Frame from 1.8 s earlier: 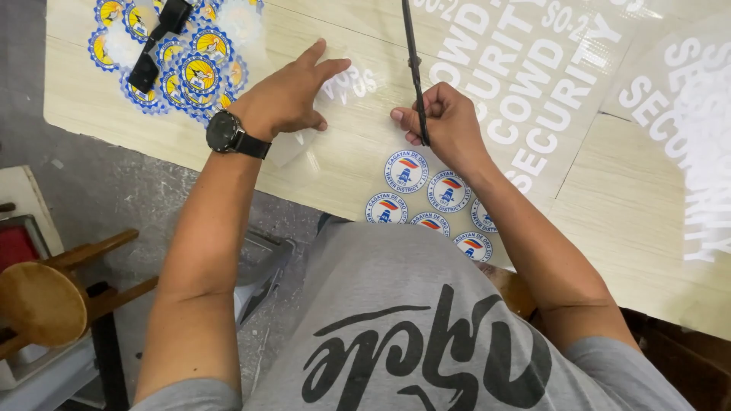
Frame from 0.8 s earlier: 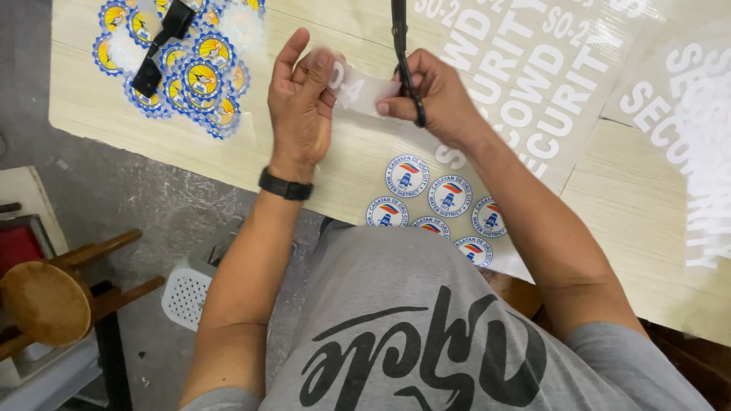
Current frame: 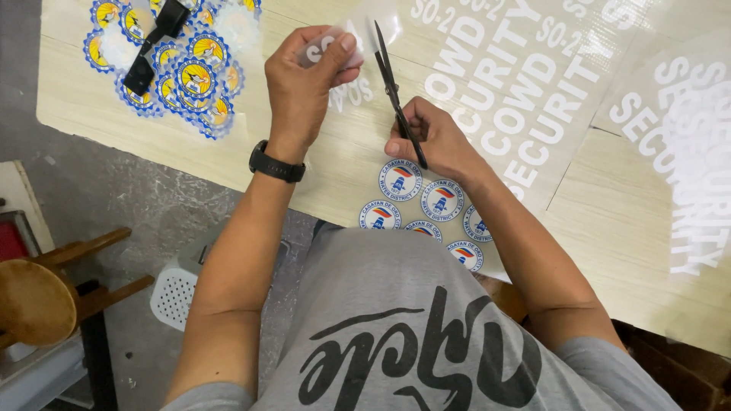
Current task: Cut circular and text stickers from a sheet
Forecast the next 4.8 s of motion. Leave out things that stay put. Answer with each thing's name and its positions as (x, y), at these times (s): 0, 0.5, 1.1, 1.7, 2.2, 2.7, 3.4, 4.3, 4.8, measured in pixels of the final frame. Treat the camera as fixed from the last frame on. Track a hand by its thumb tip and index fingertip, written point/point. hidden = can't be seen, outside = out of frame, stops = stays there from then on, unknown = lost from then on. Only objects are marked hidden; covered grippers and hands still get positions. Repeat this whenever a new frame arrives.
black scissors: (391, 89) (388, 88) (474, 59) (499, 64) (496, 117) (502, 124) (542, 201) (529, 215) (527, 215)
small clear SO-4 text sticker: (333, 49) (335, 55) (344, 84) (357, 65) hidden hidden hidden hidden hidden
large clear sheet of round logo and white text stickers: (485, 114) (485, 114) (485, 114) (491, 134) (465, 143) (443, 168) (437, 167) (442, 182) (453, 177)
left hand: (348, 41)/(340, 33) (352, 51)/(343, 42) (364, 87)/(352, 86) (416, 179)/(410, 143) (426, 101)/(418, 86) (394, 178)/(371, 190) (465, 207)/(464, 205) (464, 216)/(460, 209) (461, 212)/(456, 206)
right hand: (385, 148)/(404, 133) (380, 146)/(410, 133) (450, 108)/(483, 106) (466, 99)/(514, 63) (475, 145)/(514, 135) (491, 148)/(523, 134) (560, 236)/(572, 229) (550, 251)/(580, 247) (545, 254)/(565, 245)

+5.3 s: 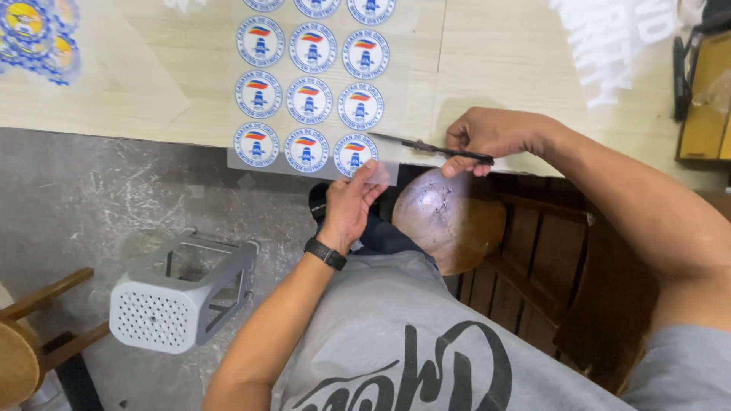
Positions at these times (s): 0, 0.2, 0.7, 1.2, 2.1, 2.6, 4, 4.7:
black scissors: (420, 146) (421, 147) (412, 145) (395, 143) (386, 144) (379, 143) (351, 147) (335, 145)
large clear sheet of round logo and white text stickers: (314, 78) (310, 77) (284, 84) (265, 86) (265, 71) (265, 80) (253, 107) (258, 111)
left hand: (374, 160)/(373, 167) (375, 161)/(373, 167) (378, 164)/(377, 170) (383, 168)/(381, 175) (335, 153)/(340, 164) (334, 153)/(334, 162) (342, 161)/(343, 165) (350, 170)/(352, 171)
right hand: (445, 178)/(460, 162) (445, 178)/(461, 163) (439, 175)/(454, 161) (421, 173)/(437, 159) (405, 173)/(420, 157) (400, 171)/(418, 158) (370, 175)/(387, 161) (358, 171)/(377, 156)

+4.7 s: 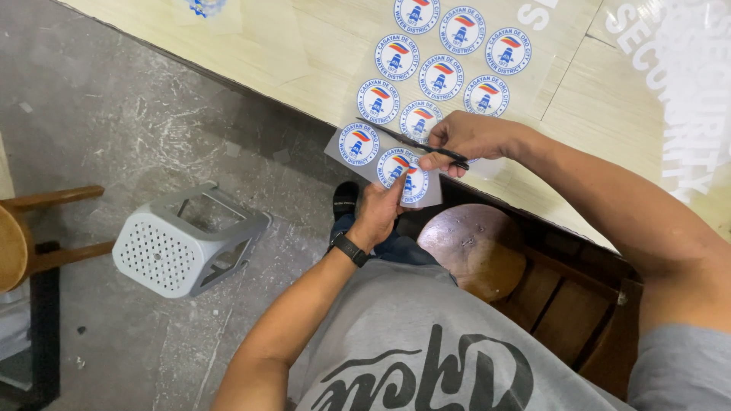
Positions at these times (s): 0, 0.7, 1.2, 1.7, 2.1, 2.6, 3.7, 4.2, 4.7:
black scissors: (404, 139) (391, 143) (429, 71) (454, 97) (435, 148) (419, 139) (419, 132) (413, 135) (444, 79)
large clear sheet of round logo and white text stickers: (445, 69) (472, 105) stops
strip of round water district logo stickers: hidden (412, 189) (350, 147) (367, 100) (379, 113) (374, 109) (386, 114) (383, 124) (399, 117)
left hand: (410, 168)/(407, 170) (432, 191)/(423, 193) (362, 161)/(351, 118) (372, 87)/(368, 67) (387, 98)/(397, 72) (387, 93)/(394, 62) (398, 100)/(408, 58) (395, 113)/(410, 61) (402, 110)/(403, 58)
right hand: (419, 170)/(438, 163) (399, 171)/(417, 159) (436, 108)/(454, 86) (437, 148)/(460, 139) (436, 192)/(450, 184) (419, 181)/(432, 175) (417, 176)/(437, 170) (414, 183)/(427, 173) (417, 125)/(430, 117)

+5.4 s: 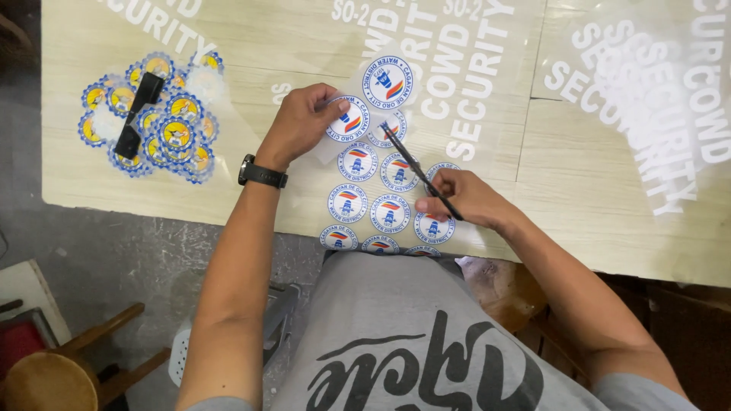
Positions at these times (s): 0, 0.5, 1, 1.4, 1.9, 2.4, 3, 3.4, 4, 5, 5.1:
black scissors: (416, 167) (404, 150) (401, 153) (396, 150) (398, 139) (398, 135) (376, 130) (375, 128) (379, 115) (431, 96) (430, 98)
strip of round water district logo stickers: (363, 105) (372, 112) (360, 125) (358, 137) (349, 128) (318, 95) (319, 87) (326, 85) (344, 92) (303, 67) (279, 66)
round water district logo sticker: (388, 126) (388, 126) (388, 126) (388, 126) (388, 126) (388, 126) (388, 126) (388, 126) (388, 126) (331, 93) (314, 89)
round water district logo sticker: hidden hidden hidden (389, 102) (373, 93) (373, 93) (373, 93) hidden hidden (330, 88) (313, 85)
left hand: (350, 103)/(349, 106) (359, 111)/(358, 114) (357, 116)/(357, 118) (360, 129)/(359, 130) (348, 123)/(344, 120) (326, 103)/(316, 105) (327, 87)/(317, 94) (335, 89)/(321, 92) (350, 96)/(336, 101) (332, 102)/(308, 83) (313, 96)/(281, 75)
right hand: (416, 208)/(430, 200) (401, 195)/(417, 189) (405, 199)/(419, 190) (400, 196)/(413, 186) (400, 184)/(413, 175) (389, 179)/(400, 175) (368, 175)/(382, 163) (368, 174)/(382, 160) (368, 164)/(386, 151) (418, 131)/(450, 104) (418, 131)/(451, 103)

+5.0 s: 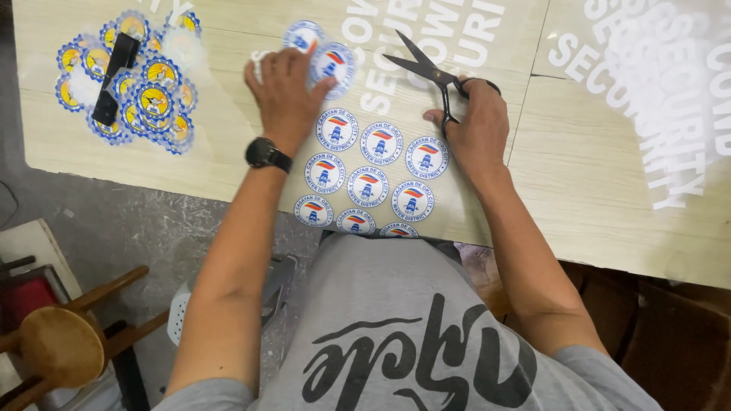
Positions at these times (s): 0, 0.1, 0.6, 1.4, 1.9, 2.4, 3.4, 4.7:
black scissors: (441, 78) (440, 80) (448, 67) (517, 238) (470, 233) (462, 232) (450, 229) (425, 223)
large clear sheet of round logo and white text stickers: (394, 108) (394, 108) (394, 108) (349, 213) (350, 219) (344, 219) (359, 213) (348, 220)
strip of round water district logo stickers: (304, 40) (278, 37) hidden hidden hidden hidden hidden hidden
round water district logo sticker: (331, 71) (313, 67) hidden hidden hidden hidden hidden hidden
round water district logo sticker: (332, 64) (314, 61) (262, 88) stops
left hand: (334, 80)/(309, 57) (314, 72)/(280, 48) (329, 247)/(330, 257) (419, 227)/(424, 222) (401, 229)/(400, 213) (397, 227)/(396, 217) (404, 229)/(399, 229) (410, 242)/(406, 239)
right hand: (424, 115)/(462, 87) (425, 115)/(463, 86) (428, 101)/(470, 78) (539, 272)/(558, 268) (491, 264)/(513, 259) (482, 265)/(501, 259) (469, 264)/(487, 251) (445, 261)/(463, 245)

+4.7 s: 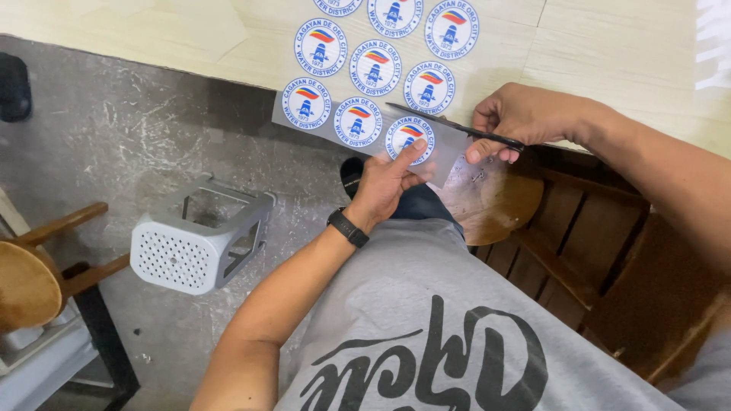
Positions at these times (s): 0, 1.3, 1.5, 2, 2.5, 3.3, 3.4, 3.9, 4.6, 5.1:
black scissors: (445, 122) (409, 115) (408, 114) (400, 111) (384, 106) outside outside (394, 2) outside outside
large clear sheet of round logo and white text stickers: (377, 69) (363, 67) (360, 67) (354, 63) outside stops
strip of round water district logo stickers: hidden hidden hidden hidden (391, 140) (287, 32) outside outside outside outside
left hand: (428, 142)/(421, 145) (440, 150)/(437, 154) (443, 153)/(439, 156) (448, 153)/(443, 162) (450, 163)/(452, 157) (347, 35)/(352, 30) outside outside outside outside
right hand: (468, 163)/(486, 148) (423, 159)/(449, 141) (423, 156)/(448, 138) (414, 149)/(437, 133) (391, 140)/(420, 126) (438, 43)/(457, 27) (434, 58)/(444, 47) (368, 70)/(394, 66) (369, 42)/(407, 41) outside

